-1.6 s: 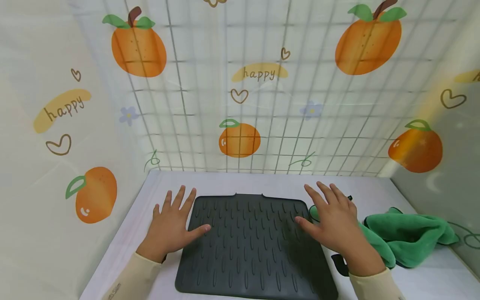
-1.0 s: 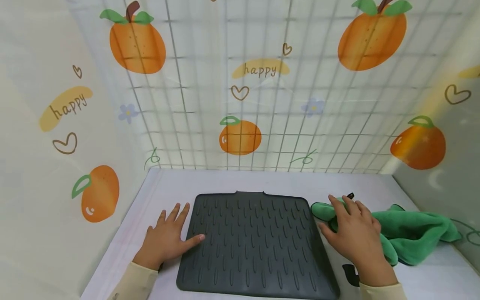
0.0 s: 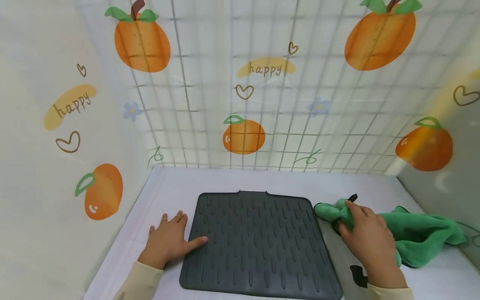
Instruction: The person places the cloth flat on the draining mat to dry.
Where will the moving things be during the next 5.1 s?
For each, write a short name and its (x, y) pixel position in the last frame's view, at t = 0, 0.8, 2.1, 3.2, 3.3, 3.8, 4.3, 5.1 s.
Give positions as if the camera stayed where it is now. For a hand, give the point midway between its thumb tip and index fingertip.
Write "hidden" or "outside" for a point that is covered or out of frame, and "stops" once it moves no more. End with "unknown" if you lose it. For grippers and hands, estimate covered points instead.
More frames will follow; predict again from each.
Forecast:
green cloth with black trim: (341, 216) (348, 225) (266, 219) (251, 227) (251, 227) (249, 227) (251, 229) (256, 232)
right hand: (354, 211) (364, 205) (288, 195) (268, 210) (268, 211) (268, 215) (271, 218) (296, 200)

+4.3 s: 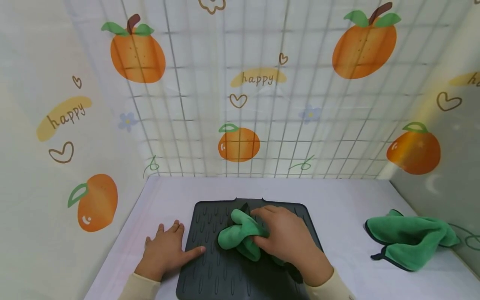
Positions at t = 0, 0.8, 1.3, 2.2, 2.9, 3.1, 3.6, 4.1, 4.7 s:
left hand: (210, 232) (213, 223) (241, 208) (244, 226) (242, 223) (239, 221) (234, 214) (223, 208) (223, 211)
right hand: (266, 223) (291, 204) (279, 210) (262, 222) (267, 224) (270, 222) (281, 222) (289, 214) (298, 216)

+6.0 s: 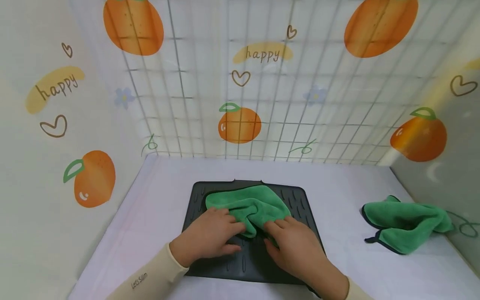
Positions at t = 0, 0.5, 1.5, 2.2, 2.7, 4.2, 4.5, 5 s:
green cloth with black trim: (248, 209) (250, 209) (249, 211) (247, 216) (246, 216) (248, 231) stops
left hand: (255, 239) (256, 245) (242, 238) (222, 234) (218, 241) (216, 263) (215, 263) (205, 233)
right hand: (281, 235) (288, 240) (295, 242) (308, 237) (309, 240) (309, 267) (308, 269) (311, 256)

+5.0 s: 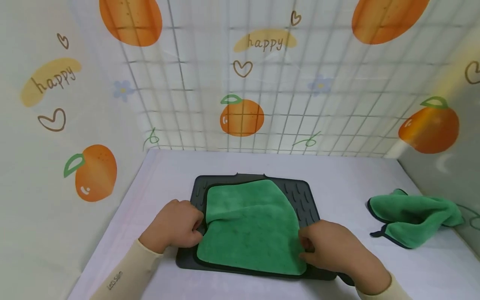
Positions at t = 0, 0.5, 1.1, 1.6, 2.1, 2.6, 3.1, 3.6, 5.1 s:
left hand: (208, 228) (215, 196) (226, 195) (226, 196) (226, 196) (224, 190) (226, 188) (227, 187) (219, 257)
right hand: (315, 250) (309, 209) (284, 183) (284, 189) (284, 190) (296, 183) (303, 180) (303, 179) (309, 266)

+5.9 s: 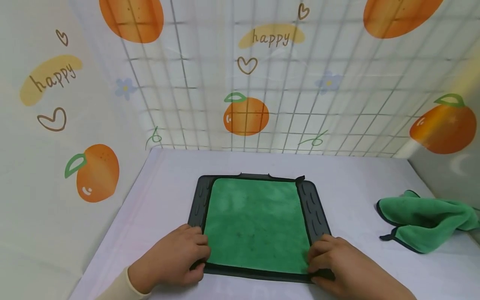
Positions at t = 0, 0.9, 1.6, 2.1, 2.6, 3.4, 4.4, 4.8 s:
green cloth with black trim: (425, 220) (425, 220) (425, 220) (425, 220) (425, 220) (425, 220) (424, 227) (415, 216)
left hand: (217, 259) (222, 264) (223, 263) (224, 238) (221, 196) (217, 196) (217, 200) (218, 200)
right hand: (321, 275) (319, 279) (317, 273) (315, 237) (337, 190) (435, 183) (445, 206) (438, 195)

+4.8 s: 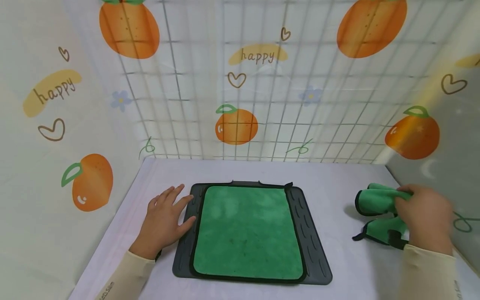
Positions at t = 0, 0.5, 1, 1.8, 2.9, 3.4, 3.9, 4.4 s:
green cloth with black trim: (388, 212) (352, 195) (280, 195) (248, 216) (246, 219) (246, 218) (250, 219) (253, 221)
left hand: (211, 205) (212, 204) (215, 206) (217, 207) (216, 207) (217, 208) (217, 211) (228, 231)
right hand: (410, 195) (370, 179) (302, 192) (269, 214) (262, 218) (263, 217) (271, 219) (272, 257)

